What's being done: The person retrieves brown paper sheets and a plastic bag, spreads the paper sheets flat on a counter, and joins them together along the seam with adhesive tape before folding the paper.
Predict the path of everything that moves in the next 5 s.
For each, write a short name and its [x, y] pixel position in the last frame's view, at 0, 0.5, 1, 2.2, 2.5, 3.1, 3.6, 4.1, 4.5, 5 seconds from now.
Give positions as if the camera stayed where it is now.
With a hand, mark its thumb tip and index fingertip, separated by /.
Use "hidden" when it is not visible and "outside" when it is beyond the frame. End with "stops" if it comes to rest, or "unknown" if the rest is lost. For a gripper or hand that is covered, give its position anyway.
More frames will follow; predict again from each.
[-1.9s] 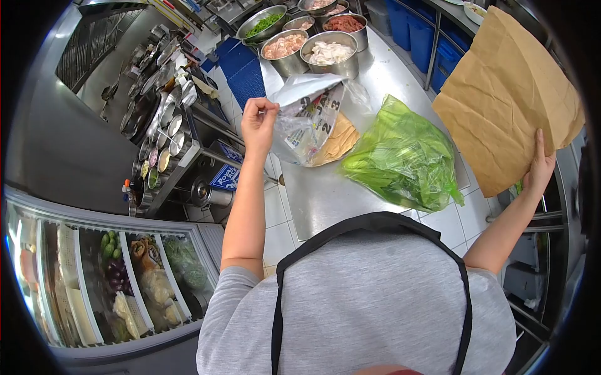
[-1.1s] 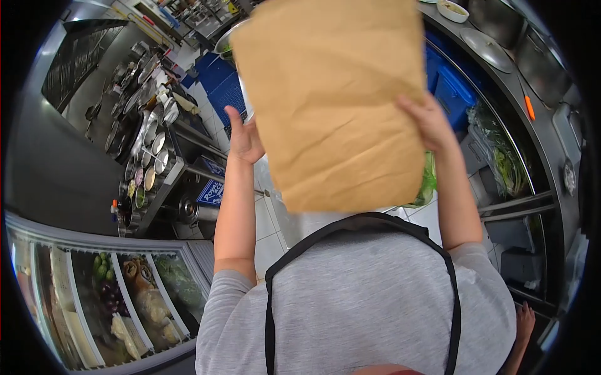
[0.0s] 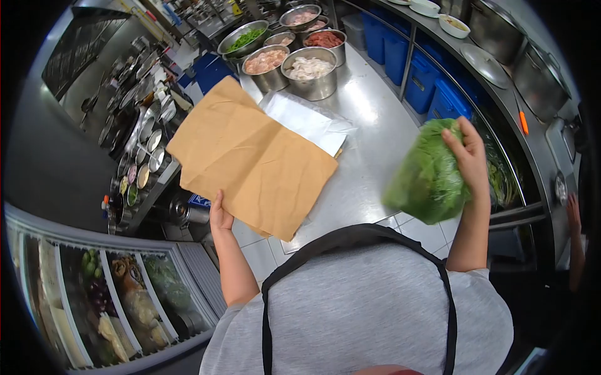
brown paper sheet: [252, 161] [262, 160] [276, 159] [168, 252] [187, 212] [338, 107] [403, 102] [383, 164] [445, 103] [436, 67]
brown paper sheet: [276, 102] [287, 103] [302, 105] [129, 184] [175, 140] [333, 70] [425, 56] [382, 106] [440, 54] [425, 41]
clear plastic bag with white paper: [310, 122] [310, 122] [310, 122] [283, 150] [308, 173] [530, 98] [536, 117] stops
green bag of leafy vegetables: [430, 173] [416, 147] [495, 158] [530, 127] stops
right hand: [445, 132]/[450, 135] [450, 107]/[455, 114] [526, 101]/[525, 107] [319, 145]/[331, 125] [350, 162]/[348, 146] [546, 130]/[548, 131] [521, 110]/[512, 109] [481, 182]/[480, 184] [482, 161]/[482, 163] [436, 42]/[434, 44]

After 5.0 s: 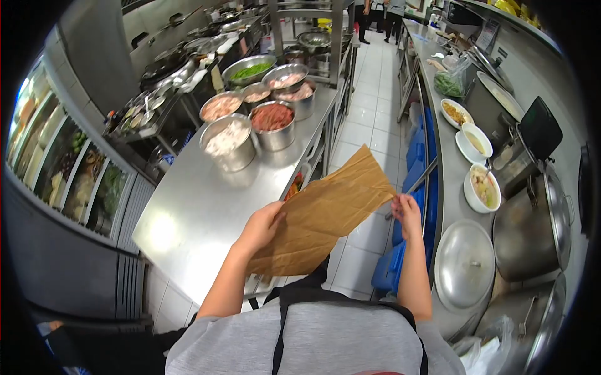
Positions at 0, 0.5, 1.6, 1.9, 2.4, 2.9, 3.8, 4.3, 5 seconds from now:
brown paper sheet: [300, 230] [359, 132] [384, 69] [397, 56] [404, 61] [407, 52] [399, 39] [400, 34] [385, 23]
brown paper sheet: [357, 187] [403, 103] [404, 54] [419, 46] [423, 47] [428, 44] [417, 30] [415, 19] [397, 12]
steel rice cooker lid: [488, 67] [488, 67] [488, 67] [488, 67] [492, 65] [505, 104] [525, 140] [525, 140] hidden
left hand: [284, 215]/[286, 209] [352, 118]/[352, 117] [379, 52]/[379, 51] [395, 46]/[395, 45] [399, 46]/[400, 46] [404, 41]/[405, 41] [396, 31]/[397, 30] [397, 25]/[397, 26] [382, 18]/[383, 16]
right hand: [401, 197]/[397, 197] [461, 74]/[458, 75] [506, 38]/[507, 40] [503, 58]/[512, 61] [497, 57]/[503, 55] [500, 74]/[507, 72] [452, 33]/[458, 32] [418, 26]/[419, 27] [403, 17]/[403, 18]

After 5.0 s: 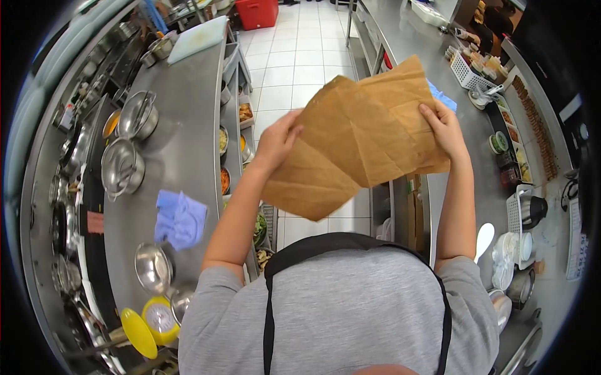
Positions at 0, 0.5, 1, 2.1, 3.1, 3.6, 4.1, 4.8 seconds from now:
brown paper sheet: [319, 150] [316, 71] [319, 24] outside outside outside outside outside
brown paper sheet: [399, 120] [380, 35] [368, 5] [381, 8] outside stops
left hand: [302, 128]/[303, 111] [308, 42]/[311, 42] [311, 8]/[313, 9] outside outside outside unknown
right hand: [421, 107]/[415, 99] [412, 31]/[410, 29] [394, 5]/[393, 5] [402, 11]/[405, 12] outside outside [391, 2]/[397, 4] [390, 2]/[397, 4]

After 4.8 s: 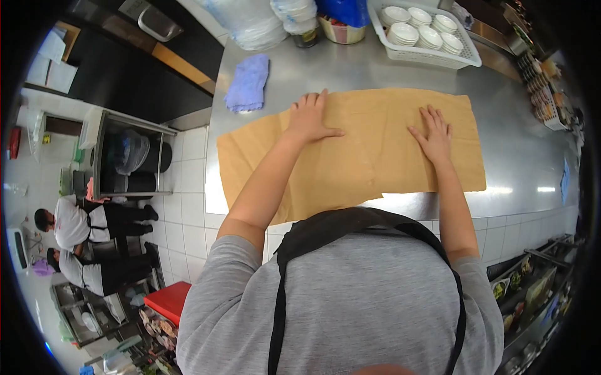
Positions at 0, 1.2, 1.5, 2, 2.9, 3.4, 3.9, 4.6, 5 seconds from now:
brown paper sheet: [296, 157] [336, 142] [328, 142] [315, 145] stops
brown paper sheet: [424, 142] [442, 144] stops
left hand: [342, 128]/[329, 92] [277, 106]/[284, 84] [246, 105]/[254, 97] [247, 123]/[231, 107] unknown
right hand: [412, 129]/[424, 110] [430, 132]/[423, 120] [392, 145]/[401, 125] [378, 147]/[389, 124] [408, 163]/[414, 138] unknown

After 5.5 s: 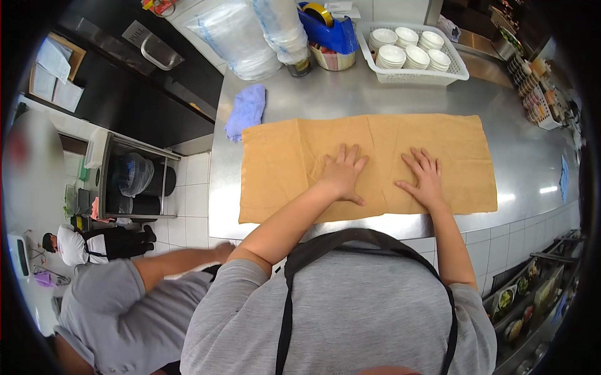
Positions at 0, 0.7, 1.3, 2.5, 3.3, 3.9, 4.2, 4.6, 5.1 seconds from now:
stack of small white bowls: [438, 61] [438, 61] [438, 61] [444, 47] [466, 150] stops
stack of small white bowls: [391, 57] [391, 57] [391, 57] [391, 57] [391, 57] [386, 58] [374, 46] [263, 175] [262, 174]
right hand: [399, 184]/[407, 157] [386, 59]/[383, 55] [461, 82]/[454, 83] [438, 58]/[448, 54] [429, 105]/[439, 91] [385, 65]/[389, 48] [364, 58]/[371, 40] [276, 181]/[258, 167] [332, 16]/[340, 11]

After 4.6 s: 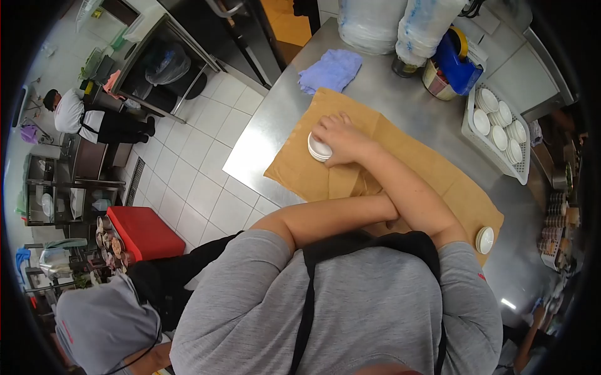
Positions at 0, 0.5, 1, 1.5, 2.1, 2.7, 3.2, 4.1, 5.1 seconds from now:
strip of clear adhesive tape: hidden hidden hidden [494, 87] [497, 124] [442, 174] [428, 189] stops
left hand: [387, 225]/[411, 199] [408, 213]/[424, 183] [476, 72]/[478, 77] [480, 65]/[481, 81] [483, 72]/[477, 75] [452, 140]/[449, 138] [442, 157]/[441, 154] [440, 158]/[437, 155] [436, 157]/[435, 153]
right hand: [331, 161]/[324, 137] [478, 61]/[484, 62] [476, 55]/[471, 58] [504, 110]/[498, 103] [512, 149]/[506, 148] [437, 210]/[430, 218] [420, 219]/[413, 227] stops

